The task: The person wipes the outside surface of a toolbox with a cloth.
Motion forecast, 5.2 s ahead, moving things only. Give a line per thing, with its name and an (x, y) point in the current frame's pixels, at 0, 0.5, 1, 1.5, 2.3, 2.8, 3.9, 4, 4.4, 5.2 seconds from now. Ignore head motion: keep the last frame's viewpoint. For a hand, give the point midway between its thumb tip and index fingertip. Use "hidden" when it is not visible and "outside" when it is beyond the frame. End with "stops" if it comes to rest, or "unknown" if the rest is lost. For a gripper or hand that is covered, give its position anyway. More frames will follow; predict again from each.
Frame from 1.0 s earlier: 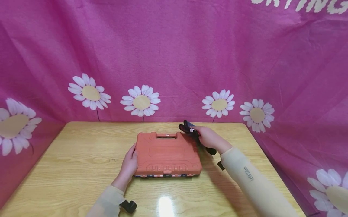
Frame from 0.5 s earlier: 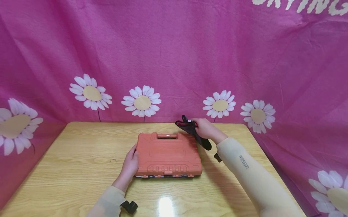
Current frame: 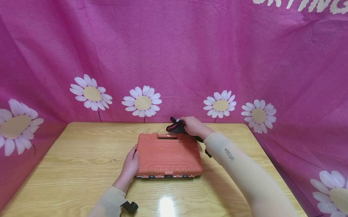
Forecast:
folded dark grey cloth with black trim: (183, 128) (173, 127) (161, 128) (152, 131) (152, 131) (156, 131) (169, 131) (170, 131) (175, 131) (185, 131)
right hand: (183, 124) (175, 121) (163, 124) (153, 130) (154, 132) (158, 133) (171, 133) (172, 133) (176, 132) (187, 131)

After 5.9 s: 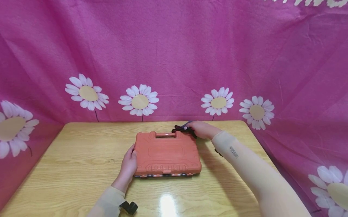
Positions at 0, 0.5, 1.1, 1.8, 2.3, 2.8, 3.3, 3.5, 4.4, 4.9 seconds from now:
folded dark grey cloth with black trim: (189, 130) (191, 131) (197, 134) (200, 139) (202, 146) (206, 153) (209, 161) (210, 165) (212, 174) (214, 177)
right hand: (190, 129) (191, 129) (195, 130) (200, 134) (202, 139) (203, 148) (207, 158) (208, 162) (212, 174) (212, 178)

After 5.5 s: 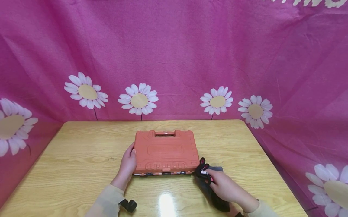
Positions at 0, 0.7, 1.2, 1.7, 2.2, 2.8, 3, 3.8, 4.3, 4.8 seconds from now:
folded dark grey cloth with black trim: (210, 183) (202, 188) (197, 190) (187, 190) (175, 191) (164, 192) (160, 192) (150, 193) stops
right hand: (205, 177) (200, 178) (195, 180) (185, 180) (174, 181) (163, 182) (159, 181) (150, 181) (149, 182) (150, 184)

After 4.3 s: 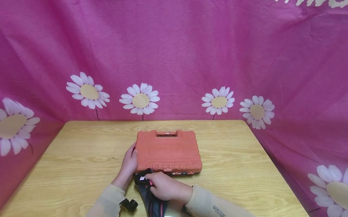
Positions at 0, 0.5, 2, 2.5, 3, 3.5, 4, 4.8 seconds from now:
folded dark grey cloth with black trim: (151, 193) (151, 193) (185, 152) (217, 130) (224, 128) (223, 130) stops
right hand: (151, 182) (151, 184) (192, 141) (225, 120) (234, 120) (231, 122) stops

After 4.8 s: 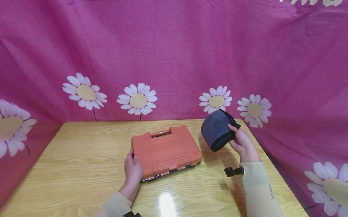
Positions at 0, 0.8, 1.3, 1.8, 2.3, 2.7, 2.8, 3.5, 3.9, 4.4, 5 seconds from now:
left hand: (137, 150) (136, 145) (141, 136) (146, 137) (145, 138) (142, 139) (142, 140) (140, 146) (143, 151) (144, 156) (146, 160)

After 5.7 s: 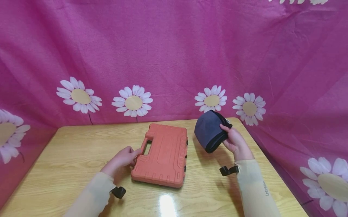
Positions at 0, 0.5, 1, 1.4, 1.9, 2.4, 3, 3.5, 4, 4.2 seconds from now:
folded dark grey cloth with black trim: (212, 131) (210, 132) (209, 132) (209, 132) (209, 132) (209, 132) (209, 132) (209, 138) (207, 156) (204, 164)
left hand: (142, 151) (148, 141) (150, 142) (150, 142) (148, 143) stops
right hand: (219, 122) (217, 122) (217, 123) (217, 123) (217, 124) (217, 123) (217, 122) (213, 128) (209, 147) (205, 156)

